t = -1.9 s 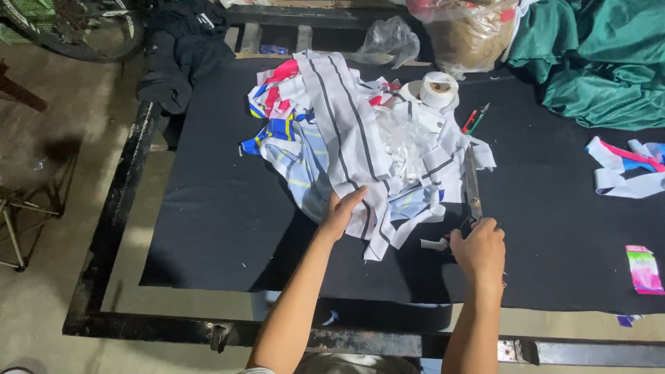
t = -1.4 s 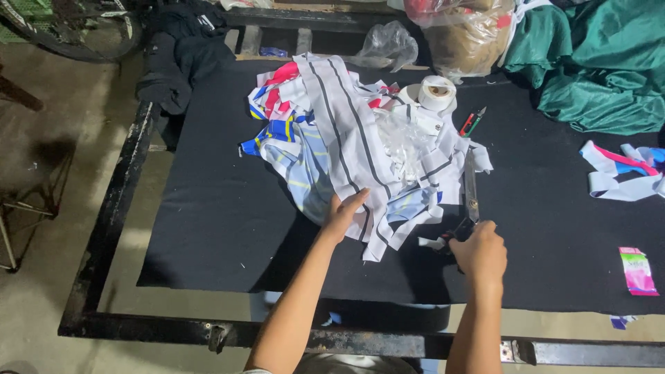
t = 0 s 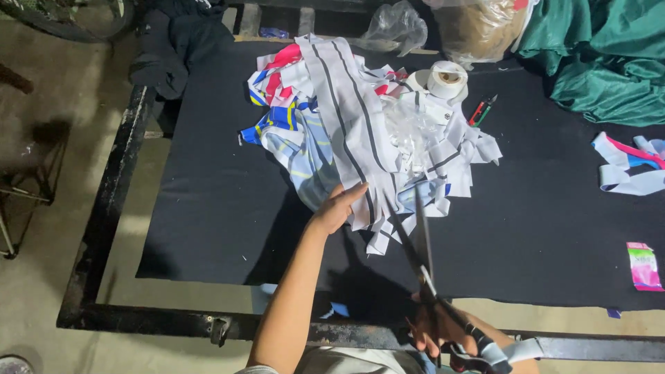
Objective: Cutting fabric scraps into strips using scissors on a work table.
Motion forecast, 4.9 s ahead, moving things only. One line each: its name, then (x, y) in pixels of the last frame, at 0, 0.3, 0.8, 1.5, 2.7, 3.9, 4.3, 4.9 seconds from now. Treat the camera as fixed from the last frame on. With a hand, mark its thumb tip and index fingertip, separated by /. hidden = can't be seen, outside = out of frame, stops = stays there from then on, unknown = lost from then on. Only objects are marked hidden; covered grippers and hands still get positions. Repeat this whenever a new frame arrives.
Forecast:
large tailor's scissors with wrapped handles: (427, 283) (424, 292) (420, 290) (411, 273) (391, 246) stops
right hand: (475, 348)/(413, 297) (454, 347)/(418, 309) (427, 329)/(412, 322) (428, 323)/(397, 289) (392, 287)/(382, 266) (389, 289)/(386, 279) (389, 289)/(386, 280) (402, 295)/(385, 279)

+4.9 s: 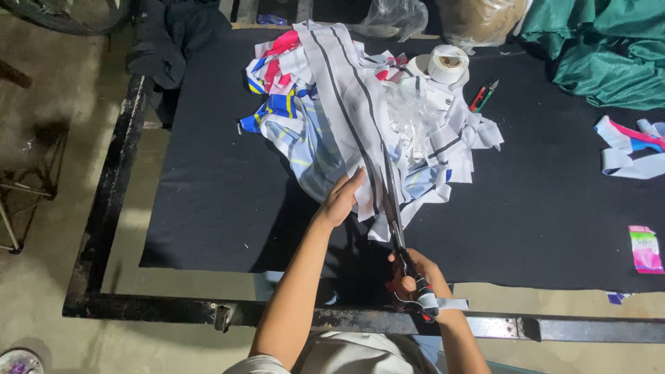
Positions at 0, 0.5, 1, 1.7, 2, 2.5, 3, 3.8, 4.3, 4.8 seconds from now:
large tailor's scissors with wrapped handles: (396, 229) (392, 221) (397, 223) (392, 205) (391, 206) stops
left hand: (360, 173)/(365, 164) (366, 172)/(377, 164) (373, 182)/(373, 161) (359, 170)/(354, 159) (352, 147)/(353, 153) (364, 144)/(361, 140) (371, 146)/(368, 143) (369, 135)/(365, 147) (365, 135)/(366, 144) (366, 136)/(362, 147)
right hand: (405, 278)/(388, 264) (398, 265)/(387, 250) (402, 269)/(392, 264) (393, 246)/(390, 246) (391, 253)/(387, 246) (385, 250)/(382, 236) (382, 248)/(380, 232) (388, 244)/(382, 237) stops

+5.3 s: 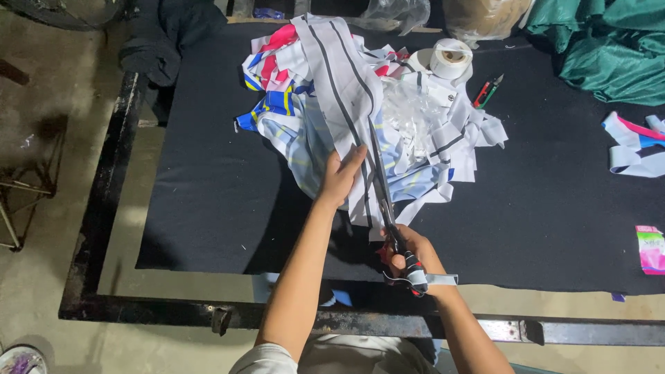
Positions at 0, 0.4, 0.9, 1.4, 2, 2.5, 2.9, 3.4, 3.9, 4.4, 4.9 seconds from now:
large tailor's scissors with wrapped handles: (386, 209) (385, 208) (384, 208) (384, 209) (385, 209) (383, 211) (446, 247) (469, 195) stops
white fabric piece with two black stripes: (350, 113) (351, 113) (350, 113) (350, 113) (349, 113) (347, 115) (349, 120) (340, 124) (346, 131) (362, 131) (390, 199)
left hand: (372, 138)/(362, 150) (377, 137)/(365, 148) (373, 137)/(366, 140) (372, 139)/(365, 140) (373, 138)/(364, 140) (365, 145)/(359, 143) (336, 144)/(343, 160) (336, 138)/(335, 134) (357, 145)/(351, 150) (375, 147)/(354, 173) (377, 282)/(379, 277)
right hand: (389, 259)/(381, 243) (386, 250)/(383, 244) (382, 247)/(383, 247) (381, 249)/(381, 247) (381, 249)/(380, 246) (385, 259)/(375, 249) (465, 297)/(440, 276) (457, 236)/(477, 223) (400, 179)/(406, 156) (406, 172)/(409, 170) (460, 275)/(442, 237)

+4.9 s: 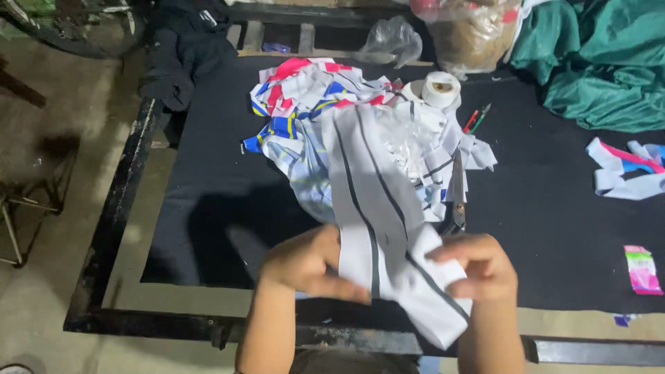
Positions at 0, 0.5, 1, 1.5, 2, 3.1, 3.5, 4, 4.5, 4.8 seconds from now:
white fabric piece with two black stripes: (382, 216) (378, 121) (365, 155) (364, 155) (361, 160) (359, 173) (361, 175) (361, 176) (364, 174) (367, 172)
left hand: (369, 289)/(371, 286) (377, 97)/(362, 114) (360, 167)/(355, 157) (378, 187)/(367, 184) (363, 170)/(357, 184) (362, 187)/(364, 181) (362, 181)/(355, 183) (372, 181)/(359, 186) (377, 188)/(366, 173) (361, 171)/(375, 179)
right hand: (449, 289)/(431, 253) (415, 125)/(427, 57) (387, 188)/(394, 152) (376, 206)/(387, 171) (364, 212)/(368, 199) (377, 200)/(377, 190) (382, 198)/(389, 197) (385, 195)/(397, 192) (388, 193)/(401, 187) (392, 191)/(406, 183)

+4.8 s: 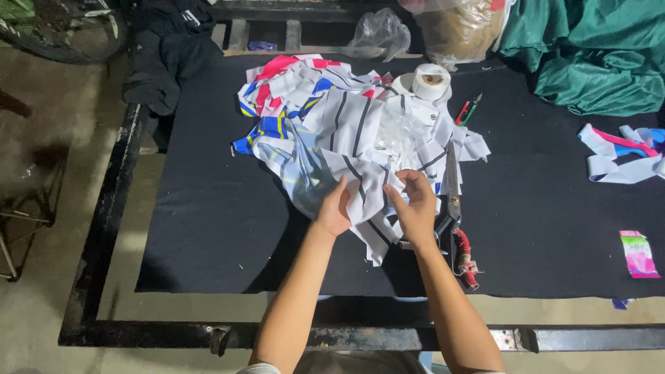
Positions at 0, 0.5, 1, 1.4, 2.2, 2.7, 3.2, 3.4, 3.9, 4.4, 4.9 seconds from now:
large tailor's scissors with wrapped handles: (454, 208) (450, 208) (453, 211) (456, 215) (395, 271) (384, 260) (381, 237) (382, 234) (384, 242) (380, 246) (377, 245)
white fabric piece with two black stripes: (359, 166) (350, 168) (345, 171) (344, 171) (344, 160) stops
left hand: (353, 166)/(367, 173) (353, 173)/(356, 179) (344, 166)/(340, 185) (341, 178)/(335, 188) (330, 168)/(336, 164) (333, 171)/(337, 162) (358, 192)/(364, 173) (361, 197)/(367, 176) (340, 173)/(355, 168) (344, 173)/(335, 169) (343, 176)/(337, 167)
right hand: (385, 185)/(399, 176) (431, 215)/(444, 214) (436, 244)/(453, 244) (464, 240)/(448, 238) (411, 295)/(396, 297) (406, 305)/(387, 286) (399, 282)/(381, 270) (396, 281)/(379, 264) (398, 285)/(381, 266) (395, 295)/(380, 277) (389, 290)/(378, 282)

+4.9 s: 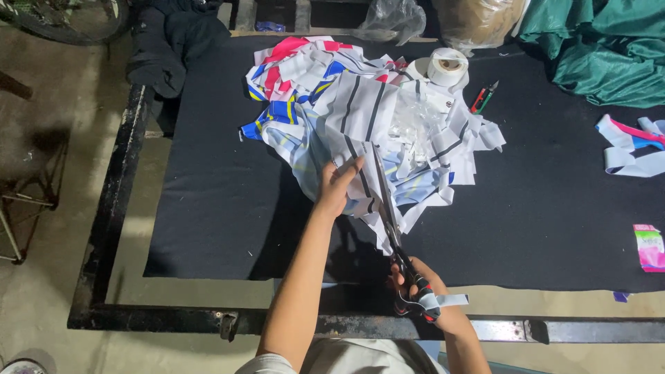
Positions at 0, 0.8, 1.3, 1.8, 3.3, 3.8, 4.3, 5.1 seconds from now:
large tailor's scissors with wrapped handles: (394, 235) (388, 233) (386, 235) (386, 237) (385, 236) (386, 237) (388, 237) (417, 264)
right hand: (406, 280)/(394, 272) (399, 282)/(391, 274) (394, 278)/(389, 282) (393, 280)/(390, 283) (392, 286)/(392, 292) (395, 288)/(393, 292) (395, 285)/(397, 290) (441, 317)/(426, 305)

